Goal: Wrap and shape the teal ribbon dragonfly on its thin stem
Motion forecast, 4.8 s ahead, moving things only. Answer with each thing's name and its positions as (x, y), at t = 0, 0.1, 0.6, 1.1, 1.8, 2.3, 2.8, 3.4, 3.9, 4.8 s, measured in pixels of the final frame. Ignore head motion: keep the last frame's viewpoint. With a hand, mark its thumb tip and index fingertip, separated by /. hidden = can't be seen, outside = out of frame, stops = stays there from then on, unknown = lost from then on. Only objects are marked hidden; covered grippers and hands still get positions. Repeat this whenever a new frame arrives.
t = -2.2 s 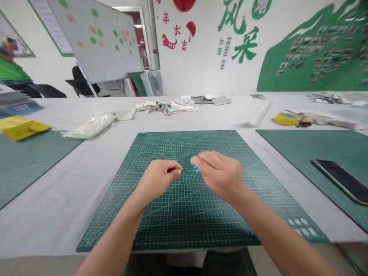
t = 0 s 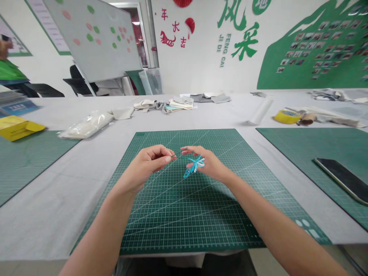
teal ribbon dragonfly on a thin stem: (195, 164) (195, 163) (199, 154) (199, 152) (197, 149) (199, 152) (198, 150) stops
left hand: (173, 157)/(170, 161) (173, 157)/(170, 160) (176, 162)/(175, 164) (179, 164)/(177, 166) stops
right hand: (188, 167)/(182, 150) (186, 171)/(180, 156) (191, 156)/(191, 154) (191, 155)/(191, 154) (191, 155)/(190, 152) (191, 156)/(193, 151) (192, 154)/(192, 152) stops

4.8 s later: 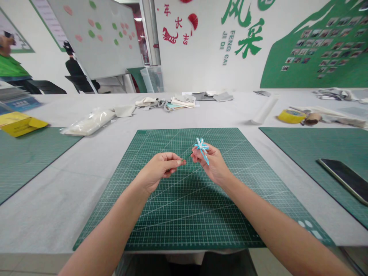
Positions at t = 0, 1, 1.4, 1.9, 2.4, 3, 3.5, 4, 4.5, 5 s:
teal ribbon dragonfly on a thin stem: (201, 147) (201, 145) (199, 142) (203, 149) (203, 147) (202, 144) (187, 132) (193, 136) (195, 137) (192, 138)
left hand: (184, 162)/(182, 165) (185, 162)/(181, 165) (186, 163)/(182, 164) (184, 160)/(183, 162) (186, 163)/(183, 162) (187, 162)/(184, 163) (176, 150)/(174, 150) (184, 155)/(181, 156) (186, 158)/(183, 158) (182, 152)/(184, 154)
right hand: (194, 151)/(195, 152) (193, 148)/(186, 153) (192, 147)/(182, 156) (187, 153)/(180, 157) (186, 158)/(186, 162) (186, 155)/(187, 161) (192, 149)/(183, 151) (185, 149)/(179, 156) (186, 149)/(183, 152) (185, 152)/(184, 155)

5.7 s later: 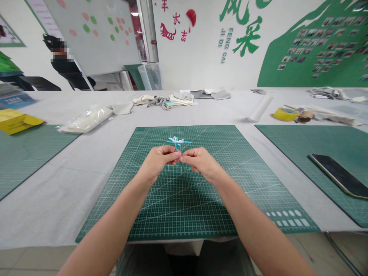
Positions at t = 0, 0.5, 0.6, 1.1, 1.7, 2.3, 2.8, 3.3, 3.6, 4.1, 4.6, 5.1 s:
teal ribbon dragonfly on a thin stem: (177, 142) (175, 142) (175, 142) (175, 140) (169, 136) (154, 134) (154, 135) (155, 136) (161, 136) (164, 140) (155, 137) (149, 137)
left hand: (183, 154)/(180, 156) (180, 153)/(178, 158) (180, 153)/(178, 158) (181, 152)/(176, 157) (176, 146)/(174, 150) (169, 140)/(168, 143) (171, 140)/(167, 143) (170, 141)/(166, 144) (173, 142)/(172, 146) (172, 150)/(171, 155) (169, 148)/(168, 151) (165, 146)/(164, 149)
right hand: (179, 158)/(179, 162) (180, 158)/(182, 164) (181, 158)/(183, 164) (184, 155)/(184, 160) (184, 153)/(186, 159) (180, 156)/(179, 161) (178, 156)/(177, 162) (176, 156)/(177, 161) (178, 153)/(179, 158) (187, 148)/(188, 152) (181, 159)/(180, 166) (173, 169)/(169, 174)

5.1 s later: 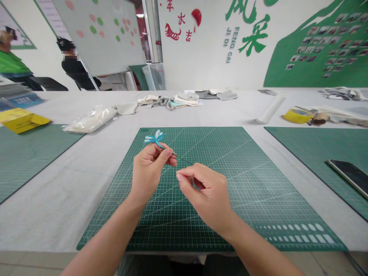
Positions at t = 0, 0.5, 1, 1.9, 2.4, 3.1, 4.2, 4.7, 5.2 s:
teal ribbon dragonfly on a thin stem: (156, 140) (152, 140) (154, 141) (169, 145) (166, 143) (154, 143) (148, 141) (155, 140) (169, 143)
left hand: (172, 149)/(171, 153) (170, 149)/(169, 151) (170, 149)/(168, 154) (182, 157)/(180, 162) (178, 156)/(176, 162) (172, 151)/(172, 155) (168, 148)/(166, 151) (170, 150)/(166, 156) (179, 156)/(178, 162)
right hand: (181, 176)/(177, 181) (177, 177)/(171, 183) (175, 170)/(172, 178) (192, 156)/(192, 162) (193, 160)/(193, 165) (180, 174)/(176, 177) (181, 173)/(177, 178) (178, 168)/(177, 176) (191, 158)/(190, 164)

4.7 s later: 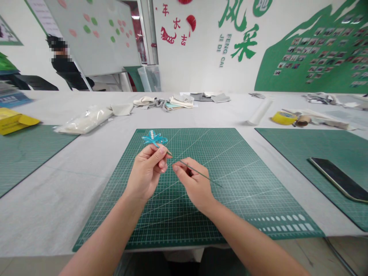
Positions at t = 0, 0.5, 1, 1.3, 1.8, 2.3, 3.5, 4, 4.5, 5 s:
teal ribbon dragonfly on a thin stem: (154, 140) (167, 143) (165, 142) (163, 142) (155, 141) (152, 141) (165, 142) (162, 142) (155, 143) (153, 142)
left hand: (167, 149)/(163, 155) (177, 155)/(175, 160) (176, 155)/(174, 161) (174, 154)/(174, 159) (170, 150)/(169, 156) (169, 149)/(166, 154) (175, 154)/(174, 161) (174, 154)/(173, 158) (170, 152)/(170, 156) (169, 149)/(166, 154)
right hand: (175, 166)/(175, 174) (187, 157)/(186, 163) (190, 159)/(189, 164) (189, 162)/(187, 168) (180, 171)/(178, 176) (176, 172)/(173, 176) (190, 158)/(189, 163) (187, 163)/(186, 169) (179, 170)/(177, 175) (178, 171)/(173, 174)

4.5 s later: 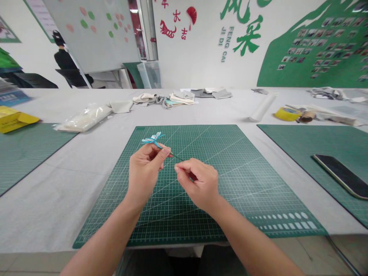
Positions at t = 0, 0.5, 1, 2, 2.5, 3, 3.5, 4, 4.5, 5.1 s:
teal ribbon dragonfly on a thin stem: (154, 140) (151, 139) (156, 140) (165, 139) (161, 138) (159, 140) (150, 140) (153, 141) (164, 141) (163, 139)
left hand: (169, 149)/(169, 153) (167, 147)/(164, 152) (169, 147)/(166, 153) (175, 151)/(173, 156) (172, 151)/(172, 156) (173, 152)/(173, 155) (168, 148)/(167, 151) (169, 147)/(166, 150) (176, 151)/(171, 157) (173, 151)/(173, 155)
right hand: (179, 168)/(176, 174) (177, 169)/(172, 172) (179, 166)/(176, 172) (186, 158)/(184, 161) (186, 159)/(184, 163) (183, 163)/(179, 167) (179, 166)/(174, 169) (179, 163)/(176, 169) (183, 159)/(179, 164) (186, 158)/(184, 163)

